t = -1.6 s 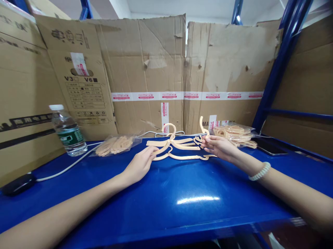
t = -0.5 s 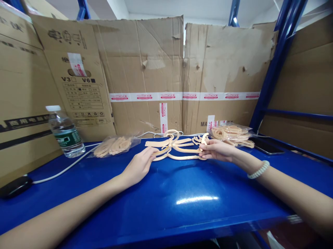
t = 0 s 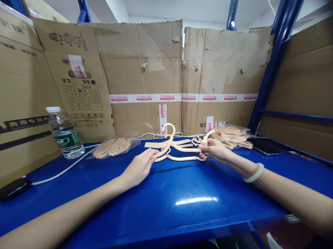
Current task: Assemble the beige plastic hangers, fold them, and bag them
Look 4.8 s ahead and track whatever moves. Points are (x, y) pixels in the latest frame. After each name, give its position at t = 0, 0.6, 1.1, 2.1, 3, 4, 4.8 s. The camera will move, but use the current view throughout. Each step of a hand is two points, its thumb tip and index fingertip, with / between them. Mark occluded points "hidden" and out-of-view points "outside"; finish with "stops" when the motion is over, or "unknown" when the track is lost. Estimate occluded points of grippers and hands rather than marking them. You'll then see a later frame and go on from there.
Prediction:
beige plastic hanger: (170, 142) (168, 150) (166, 159) (169, 158) stops
beige hooked hanger end piece: (207, 138) (209, 138) (206, 159) (208, 159) stops
left hand: (155, 157)/(160, 156) (150, 155)/(148, 158) (149, 162)/(148, 165) (149, 161)/(150, 162) (149, 163)/(150, 162) (146, 160)/(147, 162) (143, 157)/(143, 163)
right hand: (194, 148)/(202, 147) (205, 138)/(203, 137) (208, 161)/(206, 160) (208, 161)/(207, 158) (209, 157)/(209, 155) (208, 152)/(216, 154) (209, 139)/(217, 154)

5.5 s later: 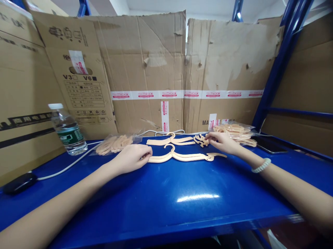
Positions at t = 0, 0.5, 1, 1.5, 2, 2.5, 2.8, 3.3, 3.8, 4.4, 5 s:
beige plastic hanger: (171, 140) (171, 140) (172, 140) (176, 124) (169, 136) (171, 140) (170, 139) (169, 139) (170, 139) (171, 140) (173, 143)
beige hooked hanger end piece: hidden hidden hidden hidden hidden hidden (204, 137) (209, 135) (199, 131) (206, 137) (205, 139)
left hand: (148, 155)/(148, 160) (152, 158)/(153, 161) (153, 157)/(154, 162) (152, 150)/(157, 145) (156, 148)/(164, 144) (157, 151)/(162, 150) stops
right hand: (210, 140)/(205, 141) (195, 145)/(191, 143) (194, 147)/(194, 147) (197, 139)/(204, 139) (200, 138)/(201, 135) (200, 148)/(195, 149) (201, 137)/(198, 136) (208, 129)/(206, 131) (204, 139)/(203, 136) (201, 142)/(204, 143) (199, 146)/(203, 146)

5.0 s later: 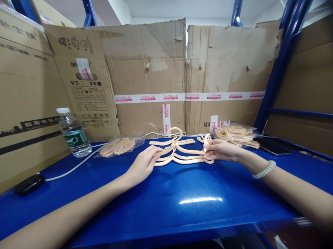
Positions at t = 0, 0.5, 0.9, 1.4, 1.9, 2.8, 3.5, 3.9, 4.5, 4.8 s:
beige plastic hanger: (175, 145) (175, 142) (177, 148) (174, 140) (171, 140) (175, 161) (174, 161) (172, 159) (171, 159) (173, 157)
beige hooked hanger end piece: (207, 141) (207, 138) (206, 141) (210, 135) (214, 133) (217, 163) (216, 162) (212, 159) hidden hidden
left hand: (160, 154)/(164, 153) (159, 154)/(164, 153) (158, 155)/(164, 154) (160, 155)/(165, 154) (157, 151)/(157, 154) (155, 166)/(156, 169) (154, 165)/(155, 168) (152, 162)/(151, 165) (152, 165)/(153, 155) (154, 163)/(155, 157)
right hand: (201, 148)/(205, 148) (200, 146)/(206, 149) (199, 150)/(206, 152) (198, 144)/(206, 146) (210, 134)/(209, 134) (219, 164)/(219, 161) (218, 162)/(222, 159) (213, 159)/(215, 155) (197, 164)/(192, 154) (199, 161)/(195, 157)

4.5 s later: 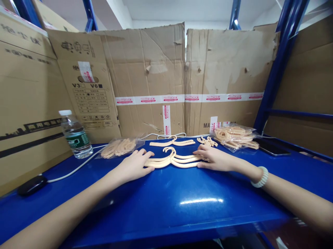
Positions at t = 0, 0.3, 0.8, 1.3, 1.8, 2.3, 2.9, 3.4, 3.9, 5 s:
left hand: (153, 166)/(154, 156) (155, 164)/(155, 158) (158, 163)/(156, 155) (156, 162)/(155, 157) (156, 162)/(158, 155) (157, 164)/(162, 156) (155, 160)/(162, 155) (154, 158)/(162, 156) (153, 156)/(160, 155) (160, 147)/(163, 146)
right hand: (197, 165)/(192, 155) (199, 162)/(195, 158) (199, 161)/(195, 156) (198, 160)/(194, 156) (197, 160)/(194, 156) (199, 150)/(198, 150) (203, 140)/(204, 145) (203, 140)/(205, 145) (204, 141)/(203, 145) (191, 143)/(191, 145)

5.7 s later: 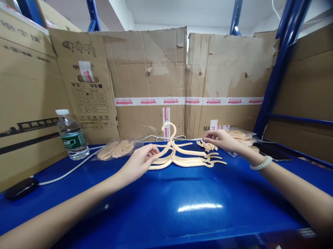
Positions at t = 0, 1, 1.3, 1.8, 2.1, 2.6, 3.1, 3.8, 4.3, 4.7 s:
beige plastic hanger: (171, 142) (170, 146) (168, 145) (168, 145) (168, 145) (170, 148) (174, 150) (170, 145) (172, 159) (172, 163)
beige hooked hanger end piece: hidden (209, 136) (204, 140) (202, 133) (206, 137) (203, 141) (204, 141) (213, 135) (213, 157) (214, 164)
left hand: (159, 154)/(160, 155) (158, 160)/(160, 160) (157, 158)/(158, 159) (157, 158)/(158, 159) (157, 158)/(158, 158) (156, 159)/(158, 159) (157, 160)/(160, 160) (158, 158)/(158, 159) (155, 168)/(156, 171) (152, 169)/(155, 172)
right hand: (204, 139)/(204, 142) (208, 135)/(206, 135) (206, 135)/(202, 137) (202, 144)/(202, 140) (199, 145)/(202, 146) (199, 150)/(202, 149) (198, 151)/(203, 149) (207, 135)/(205, 135) (217, 157)/(213, 156) (217, 164)/(217, 164)

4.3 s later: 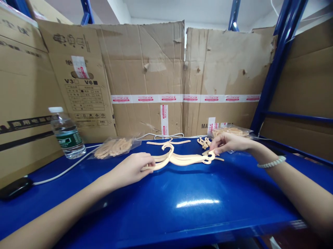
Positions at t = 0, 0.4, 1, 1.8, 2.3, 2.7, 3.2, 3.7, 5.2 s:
beige hooked hanger end piece: (211, 155) (212, 162) stops
left hand: (153, 167)/(154, 169) (150, 167)/(153, 171) (149, 164)/(153, 167) (149, 165)/(153, 165) (149, 165)/(152, 165) (150, 164)/(152, 165) (138, 156)/(153, 155) (136, 158)/(152, 156) (138, 155)/(152, 154)
right hand: (215, 155)/(211, 154) (215, 162)/(214, 161) (214, 161)/(216, 160) (207, 154)/(212, 154) (207, 142)/(210, 145) (208, 138)/(211, 141) stops

